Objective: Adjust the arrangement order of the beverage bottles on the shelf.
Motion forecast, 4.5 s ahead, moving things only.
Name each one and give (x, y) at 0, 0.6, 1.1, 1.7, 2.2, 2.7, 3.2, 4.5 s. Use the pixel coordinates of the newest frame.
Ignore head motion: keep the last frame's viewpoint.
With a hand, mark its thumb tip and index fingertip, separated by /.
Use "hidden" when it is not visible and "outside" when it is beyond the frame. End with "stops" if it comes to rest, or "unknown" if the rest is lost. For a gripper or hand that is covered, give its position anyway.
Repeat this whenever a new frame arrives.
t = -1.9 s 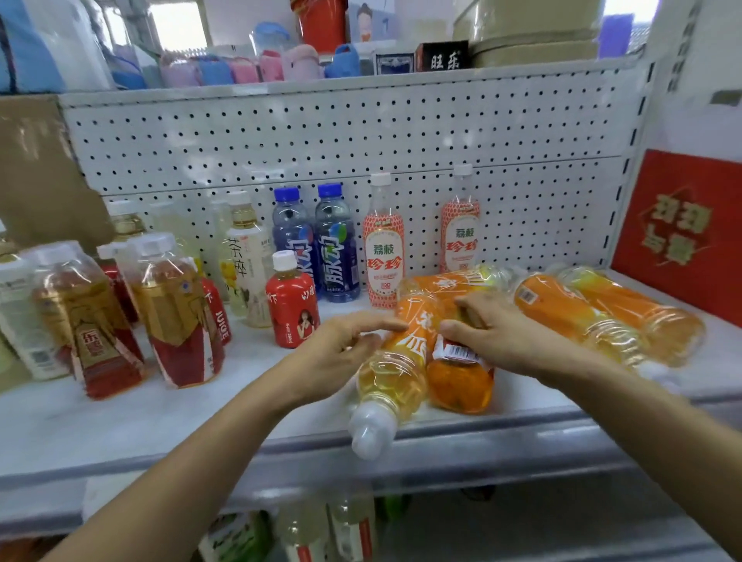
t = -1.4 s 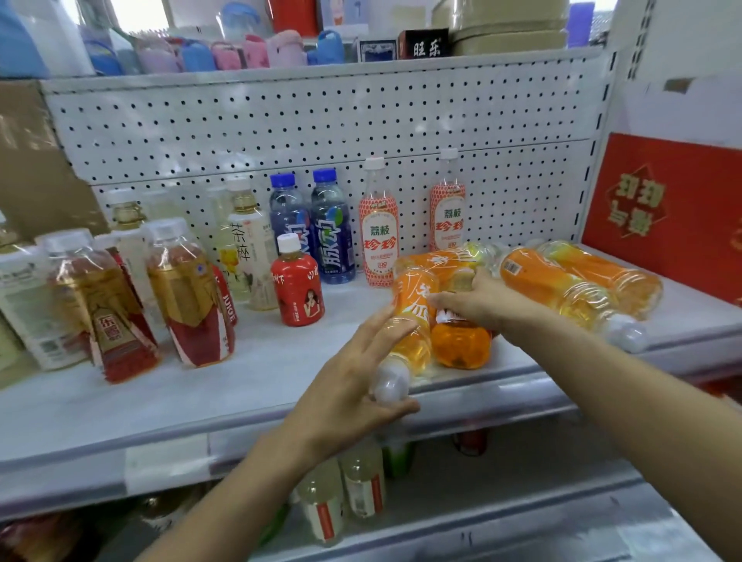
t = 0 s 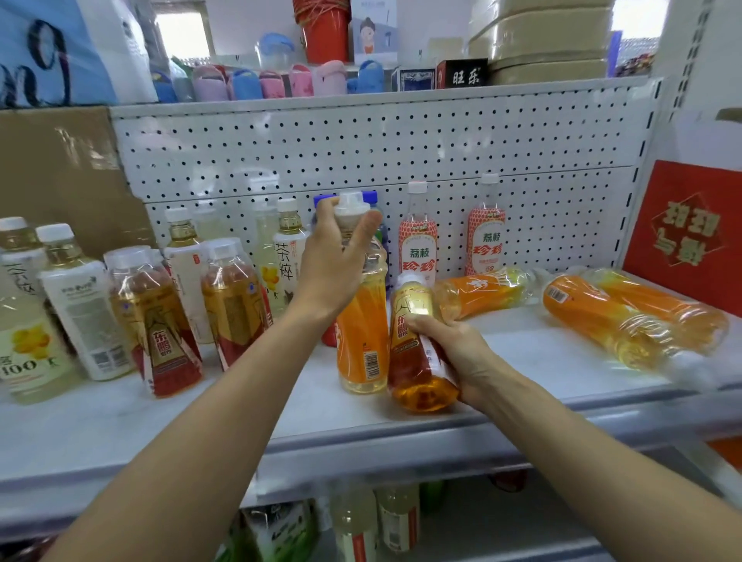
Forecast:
brown energy drink bottle: (419, 345) (416, 312) stops
orange sports drink bottle: (487, 292) (487, 292) (487, 292) (503, 293) (528, 261) (530, 253) stops
orange sports drink bottle: (612, 327) (612, 327) (612, 327) (670, 301) (694, 288) (671, 243) (611, 251) (625, 369)
orange sports drink bottle: (661, 307) (661, 307) (661, 307) (661, 307) (661, 307) (661, 307) (679, 313) (608, 354)
left hand: (377, 210)/(356, 203) (365, 216)/(335, 193) (542, 282)/(525, 246) (520, 308)/(491, 276) (561, 264)/(509, 249) (661, 273)/(598, 222) (614, 257)/(561, 231) (612, 343)/(545, 316)
right hand: (399, 324)/(410, 321) (389, 338)/(424, 280) (581, 349)/(578, 298) (658, 351)/(654, 290) (675, 324)/(650, 262) (638, 203)/(640, 209) (677, 313)/(683, 265) (665, 352)/(614, 313)

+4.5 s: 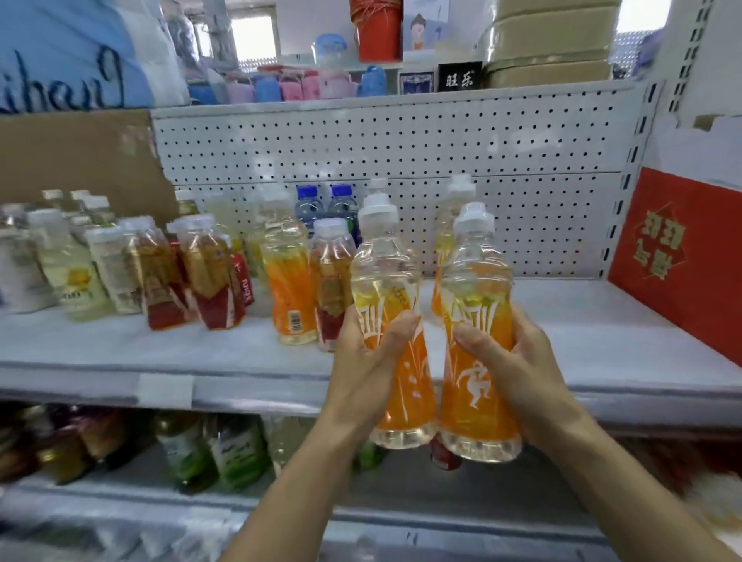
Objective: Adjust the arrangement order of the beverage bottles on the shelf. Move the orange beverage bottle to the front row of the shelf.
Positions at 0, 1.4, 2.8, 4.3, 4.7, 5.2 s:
orange sports drink bottle: (391, 324) outside outside outside outside outside
orange sports drink bottle: (478, 336) outside outside outside stops
left hand: (419, 312)/(399, 291) outside outside outside outside outside
right hand: (460, 324)/(465, 296) outside outside outside outside outside

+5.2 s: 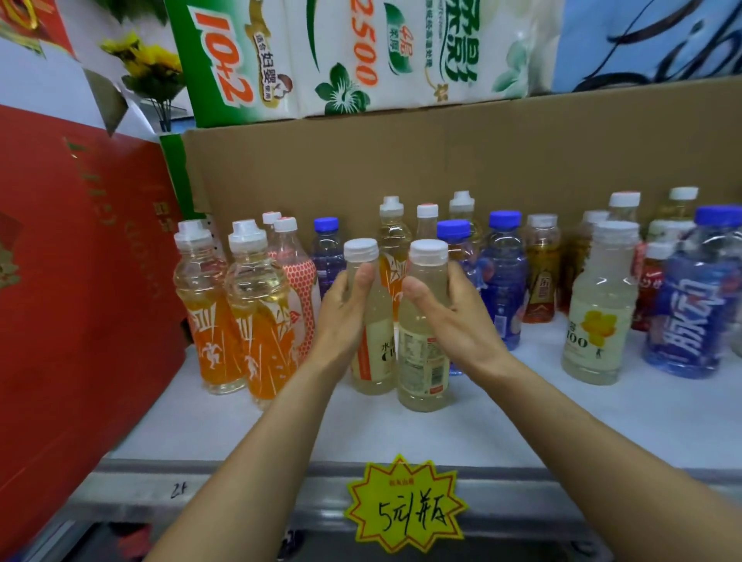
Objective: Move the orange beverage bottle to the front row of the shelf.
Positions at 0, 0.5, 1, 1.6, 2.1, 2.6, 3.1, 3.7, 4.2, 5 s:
pale C100 drink bottle: (370, 319) (439, 337) outside outside outside outside outside outside stops
pale C100 drink bottle: (424, 327) (554, 341) outside outside outside outside outside outside stops
left hand: (374, 261)/(385, 265) (428, 244)/(452, 273) outside outside outside outside outside outside outside outside
right hand: (399, 276)/(409, 251) (573, 266)/(558, 262) outside outside outside outside outside outside outside outside

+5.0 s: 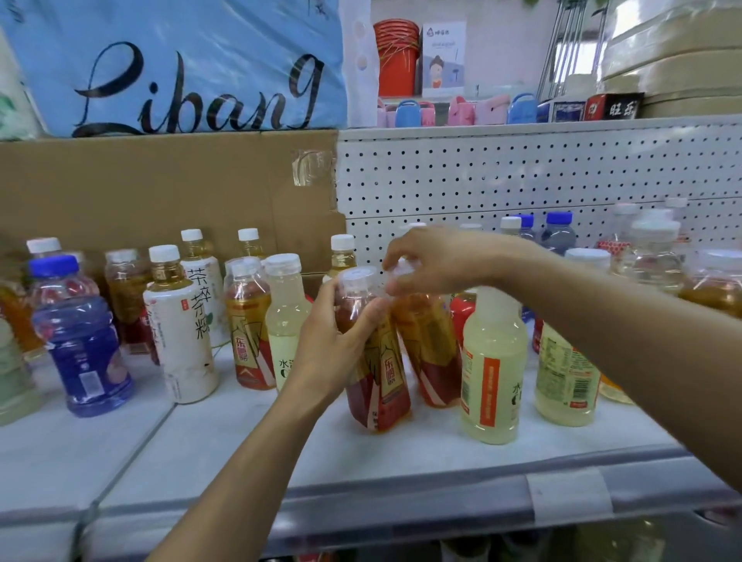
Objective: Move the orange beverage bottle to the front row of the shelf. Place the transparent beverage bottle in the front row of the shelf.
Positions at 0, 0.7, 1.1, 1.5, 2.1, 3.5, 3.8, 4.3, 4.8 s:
pale C100 drink bottle: (493, 359) (502, 338) (505, 331) stops
brown energy drink bottle: (371, 351) (382, 351) (383, 352) (380, 359) (191, 409) outside outside outside hidden
brown energy drink bottle: (427, 336) (437, 327) (438, 340) (438, 351) (302, 389) outside outside hidden hidden
left hand: (387, 297)/(368, 279) (398, 302)/(365, 275) (396, 301)/(362, 277) (408, 335)/(377, 309) (223, 365)/(219, 339) outside outside outside outside
right hand: (381, 287)/(383, 267) (474, 295)/(475, 257) (402, 289)/(449, 228) (405, 302)/(428, 286) (272, 329)/(300, 308) outside outside outside outside

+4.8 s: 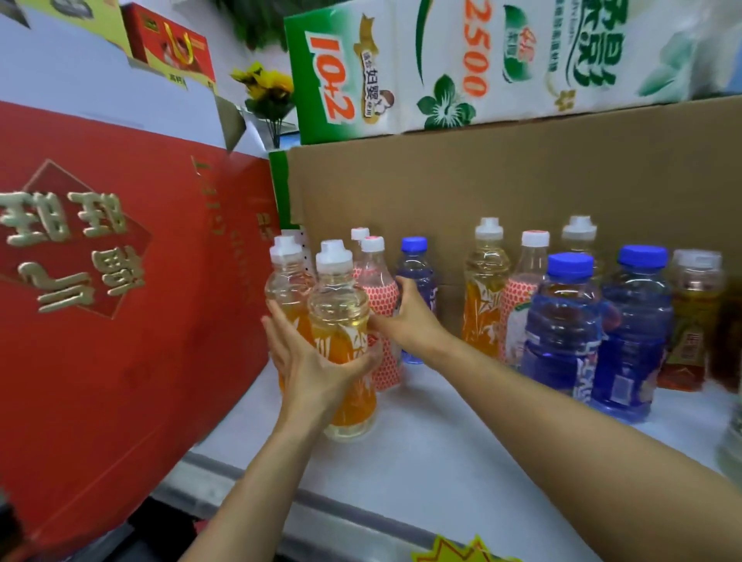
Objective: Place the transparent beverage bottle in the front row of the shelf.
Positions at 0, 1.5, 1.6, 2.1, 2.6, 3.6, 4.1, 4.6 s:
orange sports drink bottle: (341, 342) (472, 319) (473, 318) (473, 318) (473, 318) (473, 318) hidden hidden
pink lychee soda bottle: (379, 315) (544, 382) (550, 382) (551, 383) (551, 378) hidden hidden hidden
pink lychee soda bottle: (361, 255) (361, 255) (361, 255) (366, 293) (409, 334) hidden hidden hidden
left hand: (386, 349)/(270, 296) (493, 335)/(457, 299) (464, 313)/(442, 290) (386, 278)/(346, 269) (434, 317)/(397, 297) unknown
right hand: (352, 315)/(389, 281) (504, 393)/(538, 333) (509, 393)/(545, 333) (512, 394)/(550, 329) (518, 395)/(536, 350) unknown

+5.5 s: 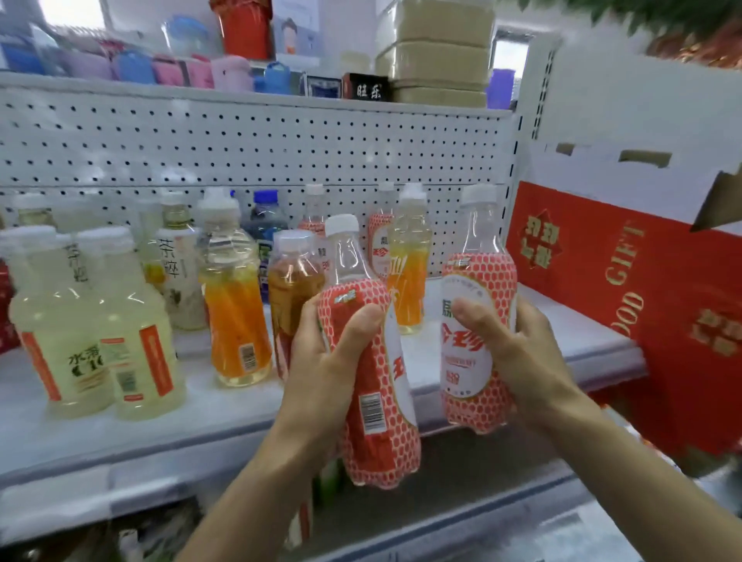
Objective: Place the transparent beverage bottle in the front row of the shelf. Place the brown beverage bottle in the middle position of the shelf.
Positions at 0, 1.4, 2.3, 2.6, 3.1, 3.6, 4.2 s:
orange sports drink bottle: (233, 295) (233, 295) (233, 295) (233, 295) (233, 295) (233, 296) (35, 387)
orange sports drink bottle: (407, 261) (445, 274) (462, 276) (462, 274) (449, 285) (433, 290) (287, 353)
pink lychee soda bottle: (478, 313) (458, 248) stops
pink lychee soda bottle: (368, 357) (381, 261) (394, 248) stops
pink lychee soda bottle: (314, 220) (314, 220) (319, 244) (346, 239) stops
left hand: (382, 316)/(360, 288) (413, 252)/(361, 230) (337, 250)/(296, 253) (344, 242)/(341, 249) (370, 297)/(352, 264) (268, 302)/(222, 282) (82, 379)/(37, 343)
right hand: (456, 302)/(460, 291) (417, 275)/(443, 245) (436, 281)/(463, 249) (435, 282)/(462, 246) (428, 288)/(439, 258) (414, 307)/(422, 280) (251, 404)/(282, 327)

